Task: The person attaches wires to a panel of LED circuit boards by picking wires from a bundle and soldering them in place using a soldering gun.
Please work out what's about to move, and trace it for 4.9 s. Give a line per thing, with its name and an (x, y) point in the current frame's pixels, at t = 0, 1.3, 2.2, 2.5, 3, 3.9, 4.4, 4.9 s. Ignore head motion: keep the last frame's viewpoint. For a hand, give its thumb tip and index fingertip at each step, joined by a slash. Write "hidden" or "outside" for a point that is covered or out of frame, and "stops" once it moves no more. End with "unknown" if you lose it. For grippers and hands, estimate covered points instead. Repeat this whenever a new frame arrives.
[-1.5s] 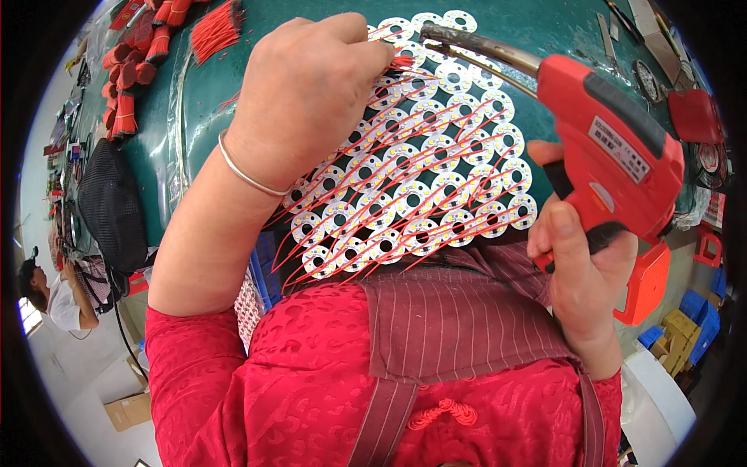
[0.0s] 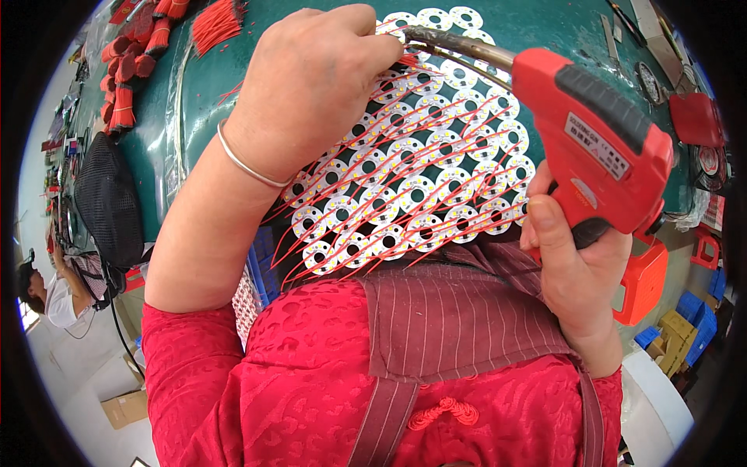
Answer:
red soldering gun: (587, 138) (621, 134) (629, 114) (616, 125) (606, 136) (611, 153) (617, 141) (632, 105)
small bunch of red wires: hidden (390, 27) (499, 167) (504, 187) (508, 195) (520, 204) (518, 189) (422, 18)
right hand: (534, 204)/(544, 164) (584, 183)/(573, 161) (562, 166)/(576, 133) (536, 192)/(560, 161) (534, 199)/(555, 156) (531, 205)/(551, 184) (549, 194)/(559, 171) (594, 148)/(588, 133)

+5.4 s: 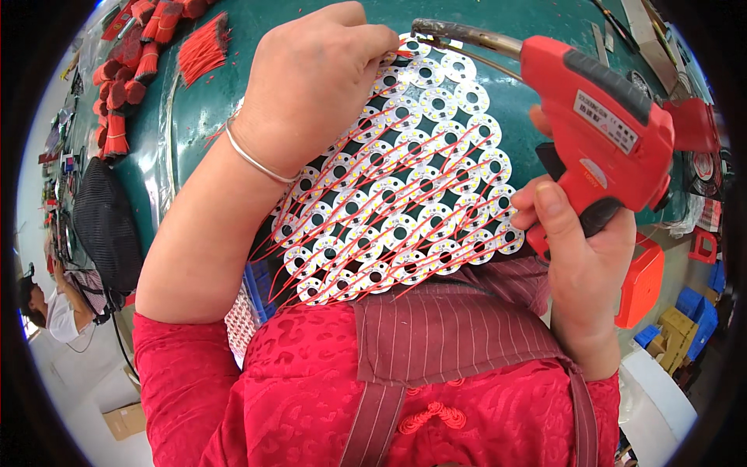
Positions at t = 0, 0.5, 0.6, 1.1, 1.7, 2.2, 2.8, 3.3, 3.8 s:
right hand: (541, 189)/(549, 155) (534, 184)/(543, 144) (531, 184)/(542, 145) (524, 188)/(535, 163) (534, 187)/(548, 139) (527, 183)/(535, 162) (542, 184)/(553, 146) (532, 179)/(541, 144) (531, 182)/(543, 147)

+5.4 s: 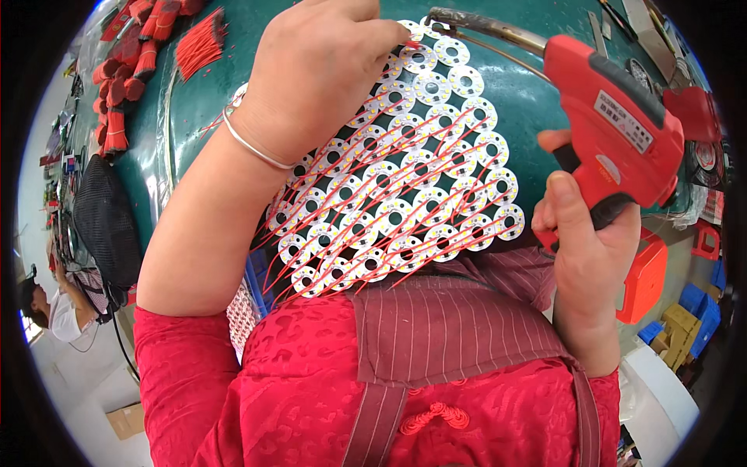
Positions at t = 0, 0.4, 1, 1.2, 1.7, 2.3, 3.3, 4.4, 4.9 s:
red soldering gun: (609, 121) (602, 124) (602, 119) (602, 120) (599, 118) (599, 118) (594, 118) (594, 121) (588, 120)
right hand: (560, 173)/(570, 134) (545, 182)/(557, 150) (549, 176)/(556, 145) (550, 176)/(555, 146) (544, 174)/(553, 145) (544, 175)/(555, 134) (542, 175)/(547, 152) (542, 176)/(549, 148) (532, 180)/(546, 139)

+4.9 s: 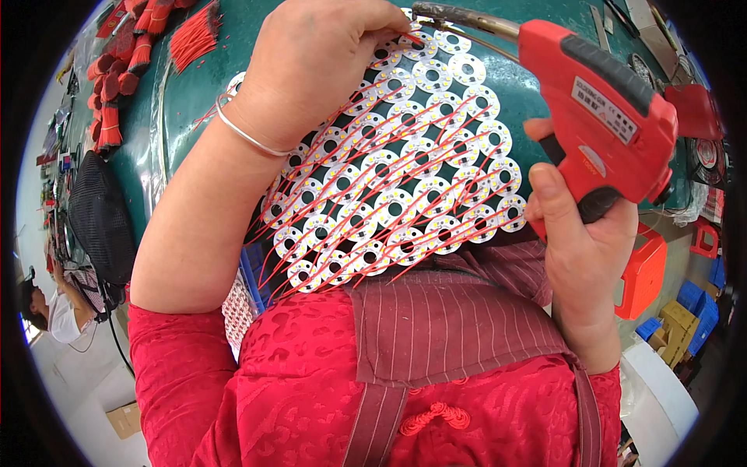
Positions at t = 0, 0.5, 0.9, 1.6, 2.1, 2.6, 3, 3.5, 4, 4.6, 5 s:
red soldering gun: (594, 111) (591, 112) (614, 119) (620, 156) (609, 154) (595, 146) (613, 150) (626, 159) (629, 171) (625, 171) (622, 170)
small bunch of red wires: (412, 39) (412, 38) (412, 38) (412, 52) (413, 57) (408, 54) (409, 54) (420, 45) (424, 53) (422, 61) (426, 54)
left hand: (386, 31)/(403, 29) (389, 29)/(402, 28) (388, 29)/(402, 28) (393, 45)/(402, 44) (389, 53)/(396, 50) (391, 51)/(394, 50) (387, 52)/(391, 49) (398, 42)/(404, 40) (395, 54)/(415, 52) (396, 54)/(413, 54) (403, 47)/(416, 47)
right hand: (537, 172)/(551, 129) (535, 171)/(554, 128) (553, 172)/(564, 139) (560, 202)/(565, 178) (548, 204)/(555, 180) (533, 200)/(548, 165) (542, 201)/(553, 170) (562, 203)/(576, 159) (564, 213)/(574, 180) (562, 213)/(565, 198) (559, 216)/(569, 176)

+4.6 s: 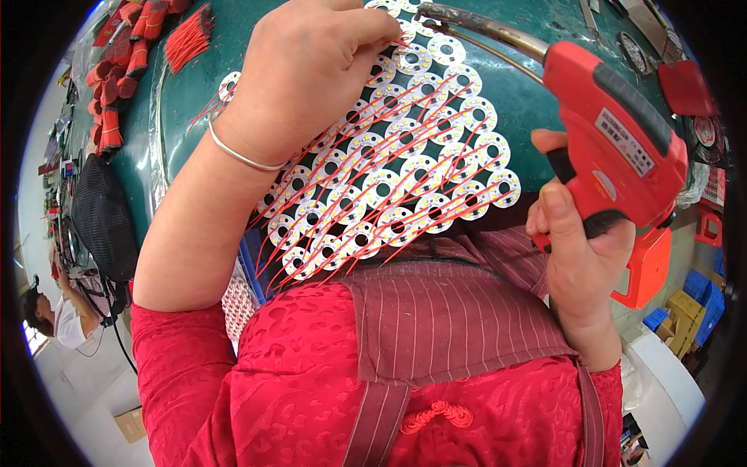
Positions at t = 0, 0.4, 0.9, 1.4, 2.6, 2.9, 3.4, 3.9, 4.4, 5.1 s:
red soldering gun: (613, 135) (610, 136) (609, 135) (596, 137) (595, 135) (594, 134) (589, 137) (604, 139) (614, 159) (605, 170)
small bunch of red wires: (399, 44) (402, 37) (398, 43) (397, 41) (397, 40) (397, 41) (395, 41) (394, 39) (401, 59) (399, 68)
left hand: (374, 40)/(390, 38) (380, 32)/(391, 31) (378, 40)/(396, 36) (374, 39)/(390, 38) (367, 37)/(385, 35) (373, 40)/(387, 38) (372, 39)/(388, 38) (376, 36)/(387, 33) (380, 44)/(389, 45) (382, 64)/(383, 64)
right hand: (550, 184)/(554, 169) (548, 187)/(556, 146) (547, 185)/(553, 152) (536, 191)/(544, 168) (536, 185)/(549, 144) (535, 187)/(555, 130) (528, 191)/(545, 148) (538, 191)/(563, 131) (548, 209)/(565, 157) (544, 221)/(555, 183)

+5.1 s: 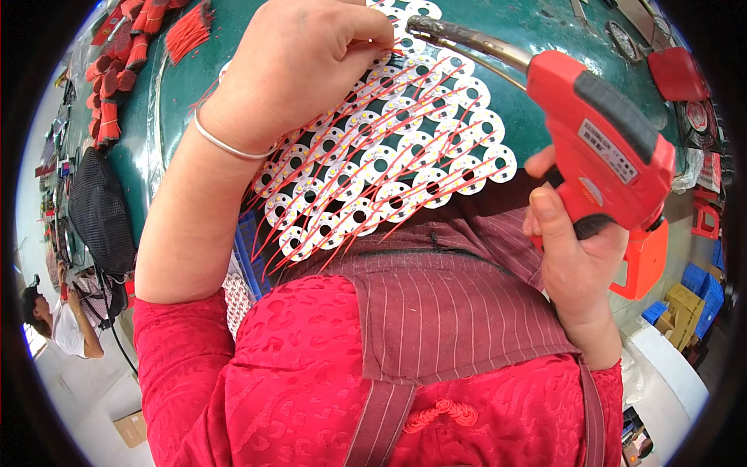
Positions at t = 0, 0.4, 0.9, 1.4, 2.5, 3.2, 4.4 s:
red soldering gun: (598, 142) (584, 138) (595, 142) (603, 141) (597, 153) (609, 155) (623, 160)
small bunch of red wires: (396, 51) (396, 51) (396, 54) (394, 40) (409, 53) (411, 52) (452, 38)
panel of white ring LED boards: (371, 114) (371, 114) (371, 114) (371, 114) (371, 114) (372, 110) (381, 129)
left hand: (379, 48)/(380, 47) (379, 47)/(384, 46) (376, 48)/(381, 47) (384, 36)/(390, 32) (395, 53)/(401, 50) (395, 50)/(402, 45) (433, 33)/(443, 33)
right hand: (542, 195)/(550, 157) (531, 189)/(546, 142) (536, 188)/(557, 136) (545, 189)/(560, 137) (545, 197)/(568, 140) (551, 196)/(570, 144) (574, 193)/(581, 158)

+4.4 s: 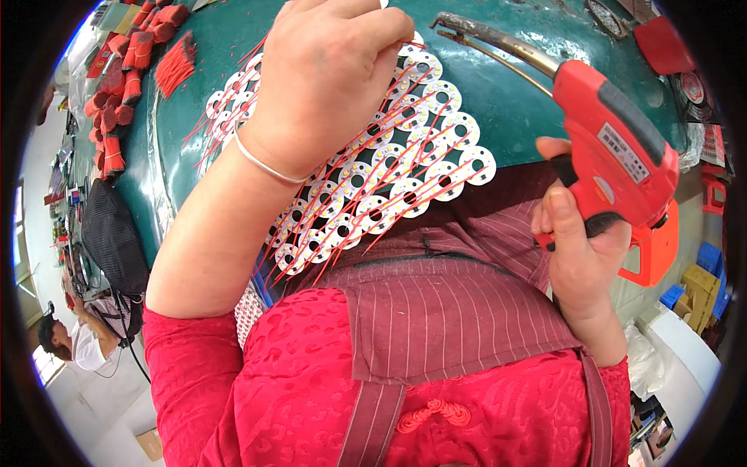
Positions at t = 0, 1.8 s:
red soldering gun: (612, 147) (595, 149)
left hand: (395, 43)/(405, 41) (398, 58)/(409, 52)
right hand: (560, 189)/(566, 150) (544, 193)/(566, 139)

